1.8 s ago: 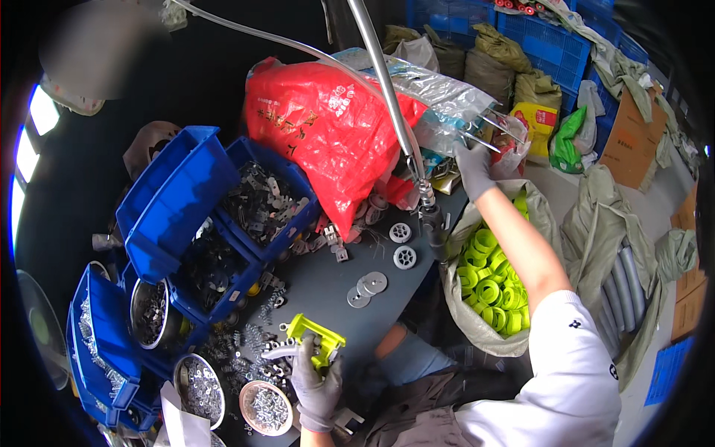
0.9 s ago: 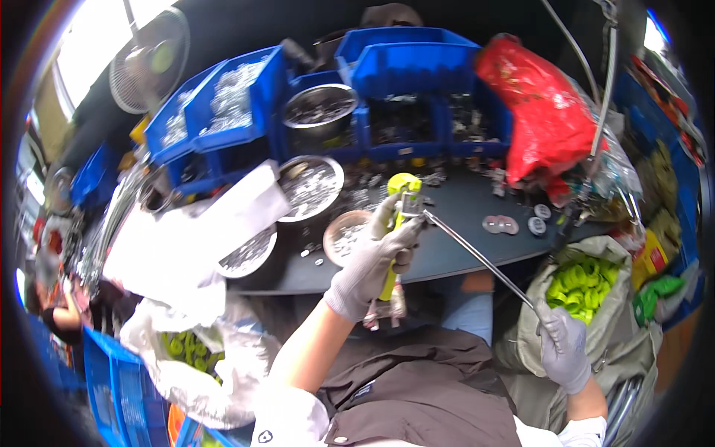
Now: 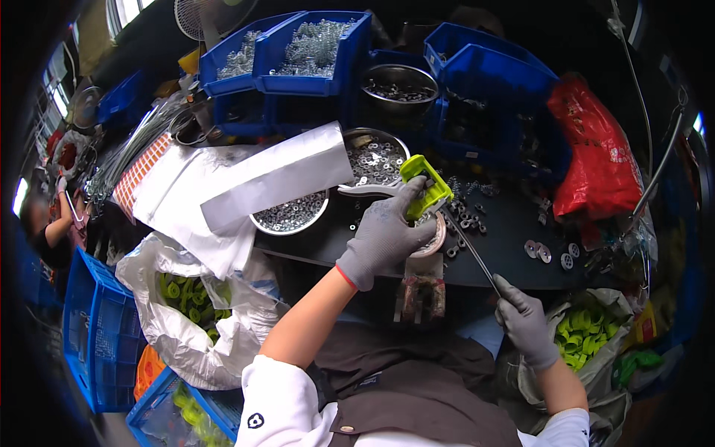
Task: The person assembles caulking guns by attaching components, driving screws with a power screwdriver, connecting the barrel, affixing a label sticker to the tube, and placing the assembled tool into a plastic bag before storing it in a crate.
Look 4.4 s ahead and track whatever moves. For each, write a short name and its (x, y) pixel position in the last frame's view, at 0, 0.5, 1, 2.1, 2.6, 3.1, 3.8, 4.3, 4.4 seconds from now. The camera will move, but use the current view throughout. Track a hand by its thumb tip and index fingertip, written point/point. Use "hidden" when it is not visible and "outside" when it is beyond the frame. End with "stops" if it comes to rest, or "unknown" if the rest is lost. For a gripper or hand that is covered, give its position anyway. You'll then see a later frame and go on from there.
green caulking gun handle frame: (425, 188) (457, 225) (411, 339) (403, 334) stops
metal plunger rod: (471, 250) (469, 236) hidden hidden hidden (429, 297) stops
green plastic rear cap: hidden hidden hidden hidden (574, 315) (416, 305) (426, 307) stops
round metal plate: hidden hidden hidden hidden hidden hidden (477, 277) (503, 210) (497, 218)
left hand: (432, 220)/(419, 179) (456, 285)/(447, 208) (408, 367)/(418, 352) (433, 201)/(429, 195) (422, 305)/(436, 289) (419, 328)/(420, 279) (432, 328)/(433, 281) stops
right hand: (499, 306)/(493, 278) (492, 307)/(481, 278) (395, 330)/(397, 328) (559, 364)/(571, 352) (576, 322)/(580, 307) (490, 262)/(496, 250) (478, 299)/(484, 267) (501, 226)/(500, 210) (487, 250)/(481, 235)

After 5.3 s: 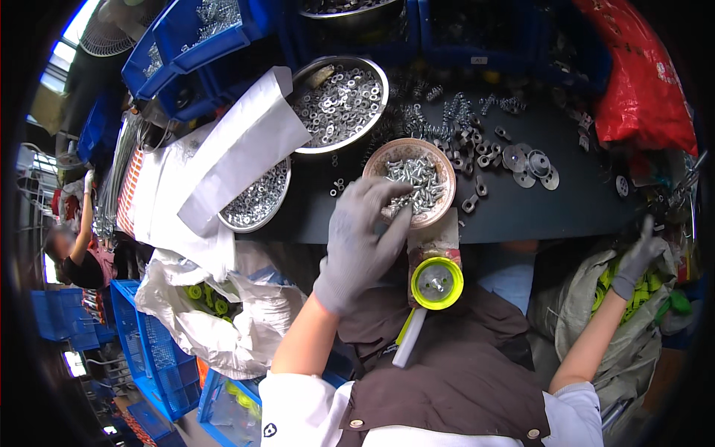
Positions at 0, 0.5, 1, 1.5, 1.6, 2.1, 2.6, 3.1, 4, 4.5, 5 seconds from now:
black pneumatic screwdriver: (634, 224) (628, 226) (608, 274) (609, 340) (604, 336) (610, 382) (588, 376) (610, 295) (426, 244) (482, 286) (572, 348)
small silver screw: hidden hidden hidden hidden hidden hidden (447, 283) (468, 273) hidden hidden hidden
left hand: (408, 210)/(407, 188) (410, 171)/(403, 163) (409, 175)/(409, 163) (419, 182)/(420, 169) (431, 174)/(428, 160) (431, 241)/(435, 228) (433, 288)/(443, 272) (419, 314)/(432, 289) (444, 326)/(451, 300) (431, 325)/(438, 301) (398, 198)/(380, 196)
right hand: (644, 233)/(650, 218) (602, 229)/(609, 215) (589, 267)/(614, 220) (571, 332)/(627, 251) (566, 323)/(622, 245) (604, 378)/(666, 278) (602, 365)/(647, 258) (647, 292)/(654, 211) (493, 294)/(526, 189) (449, 288)/(477, 198) (554, 326)/(602, 221)

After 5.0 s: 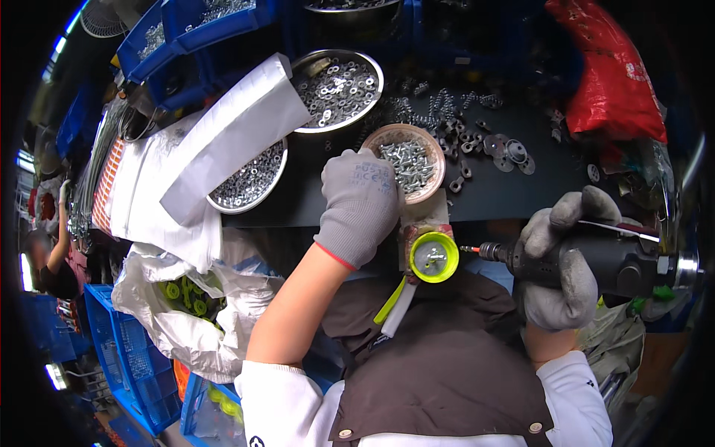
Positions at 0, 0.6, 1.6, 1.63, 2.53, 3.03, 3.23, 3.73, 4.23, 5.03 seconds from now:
green caulking gun handle frame: (400, 296) (400, 296) (400, 296) (400, 296) (404, 281) (409, 280) (402, 283) (404, 295) stops
black pneumatic screwdriver: (592, 261) (605, 276) (605, 268) (605, 266) (514, 291) (475, 277) (488, 271) (575, 239) (628, 193) hidden
grey plastic piston disc: (593, 172) (593, 172) (593, 172) (593, 172) (593, 172) (593, 172) (593, 172) (593, 172) (593, 172) (575, 180)
small silver screw: hidden hidden (452, 254) (453, 255) (404, 259) hidden hidden hidden hidden hidden
left hand: (393, 182)/(375, 181) (405, 169)/(408, 158) (437, 255)/(445, 243) (439, 258)/(446, 247) (404, 321)/(403, 308) (420, 329)/(402, 330) (409, 317)/(393, 322) (349, 118)/(347, 113) (318, 103)/(322, 89) (443, 259)/(440, 250)
right hand: (566, 261)/(588, 174) (588, 269)/(612, 193) (631, 283)/(634, 180) (632, 283)/(634, 180) (497, 311)/(516, 205) (448, 288)/(462, 216) (433, 270)/(445, 193) (552, 235)/(564, 216) (590, 207)/(607, 191) (574, 175)/(575, 163)

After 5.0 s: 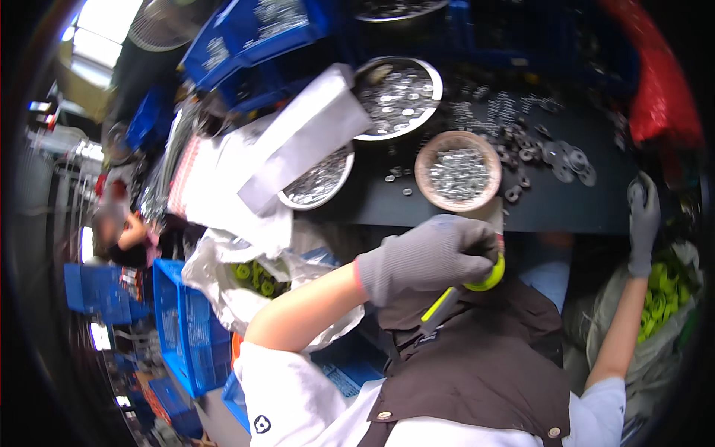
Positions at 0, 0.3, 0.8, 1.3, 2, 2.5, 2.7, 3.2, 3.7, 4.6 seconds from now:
green caulking gun handle frame: (449, 302) (449, 302) (449, 302) (449, 302) (449, 302) (449, 302) (449, 302) (449, 302) (449, 302) (457, 270)
metal plunger rod: (479, 265) (479, 265) (479, 265) hidden hidden (499, 270) (508, 292) (507, 270) (490, 264) (367, 120)
green plastic rear cap: (487, 270) (487, 270) (487, 270) (487, 270) (487, 270) (487, 270) (487, 270) (487, 270) (487, 270) (456, 229)
round metal plate: (478, 265) (478, 265) (478, 265) (478, 265) (478, 265) (478, 265) (478, 265) (478, 265) (478, 265) (451, 225)
grey plastic piston disc: (637, 193) (619, 204) (558, 233) (490, 270) (495, 270) (497, 269) (492, 281) (592, 282) (533, 201) (313, 44)
left hand: (487, 268)/(487, 258) (461, 238)/(465, 211) (323, 161)/(322, 153) (444, 242)/(452, 233) (456, 286)/(486, 269) (452, 239)/(458, 234) (480, 177)/(484, 169) (444, 186)/(451, 176) (421, 220)/(437, 210) (424, 229)/(435, 227)
right hand: (637, 188)/(638, 174) (611, 189)/(613, 172) (551, 248)/(560, 205) (479, 295)/(487, 253) (486, 295)/(484, 262) (526, 264)/(527, 252) (466, 302)/(475, 239) (467, 283)/(479, 236) (563, 281)/(554, 293) (610, 436)/(613, 438)

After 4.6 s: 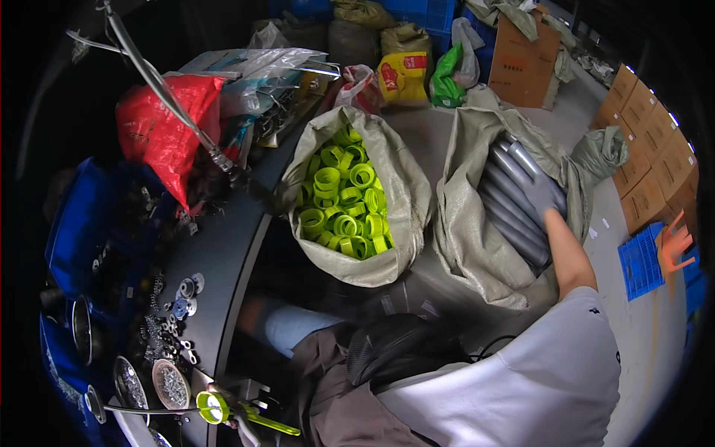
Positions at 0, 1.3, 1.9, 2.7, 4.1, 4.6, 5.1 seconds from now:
green caulking gun handle frame: (246, 416) (255, 432) outside outside outside outside outside
metal plunger rod: (151, 410) (209, 359) hidden hidden hidden hidden hidden
green plastic rear cap: (212, 407) (212, 421) outside outside outside outside outside
round metal plate: (213, 407) (204, 441) hidden hidden hidden hidden hidden
grey barrel tube: (523, 162) (62, 363) (149, 303) (242, 347) (248, 393) (281, 410) (147, 353)
green plastic front ring: hidden hidden hidden (369, 175) (278, 279) (344, 280) (255, 438)
left hand: (242, 412)/(248, 401) (249, 381)/(211, 378) (241, 426)/(211, 390) (232, 441)/(196, 433) outside outside outside

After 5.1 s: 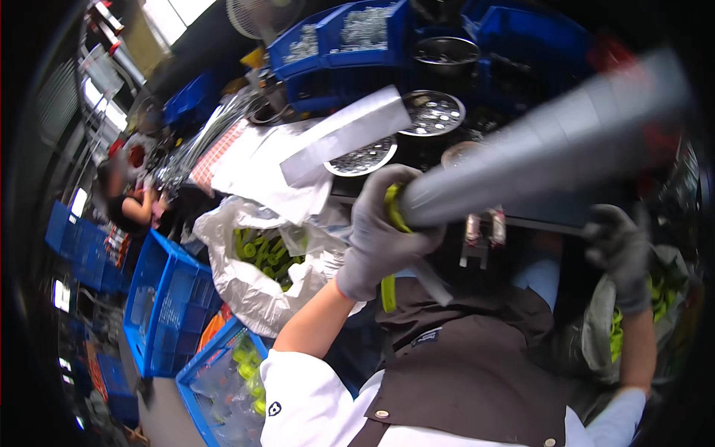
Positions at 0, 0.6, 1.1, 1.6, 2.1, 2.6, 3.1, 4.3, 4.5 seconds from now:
green caulking gun handle frame: (397, 274) (495, 266) (553, 296) stops
metal plunger rod: hidden (535, 277) hidden hidden hidden hidden (565, 287) stops
green plastic rear cap: (398, 208) (457, 247) (538, 292) stops
grey barrel tube: (536, 145) (369, 213) (458, 294) stops
green plastic front ring: (467, 267) (280, 177) (388, 287) stops
white sticker backing sheet: (346, 134) (346, 134) (357, 131) (384, 155) (378, 161) (390, 159) (337, 143) stops
orange label sticker: hidden hidden hidden hidden hidden (397, 103) (482, 294) (463, 299) (461, 297)
left hand: (439, 225)/(418, 178) (415, 211)/(427, 211) (419, 123)/(408, 103) (356, 119)/(345, 119) (369, 128)/(364, 120) (383, 105)/(384, 103) (399, 222)/(402, 193) (439, 316)/(451, 294) (445, 310)/(452, 291)
right hand: (628, 206)/(597, 210) (536, 255)/(519, 261) (570, 291)/(583, 284) (490, 218)/(485, 206) (385, 110)/(379, 97) (400, 92)/(396, 89) (499, 290)/(500, 290) (479, 304)/(484, 304) (479, 301)/(487, 297)

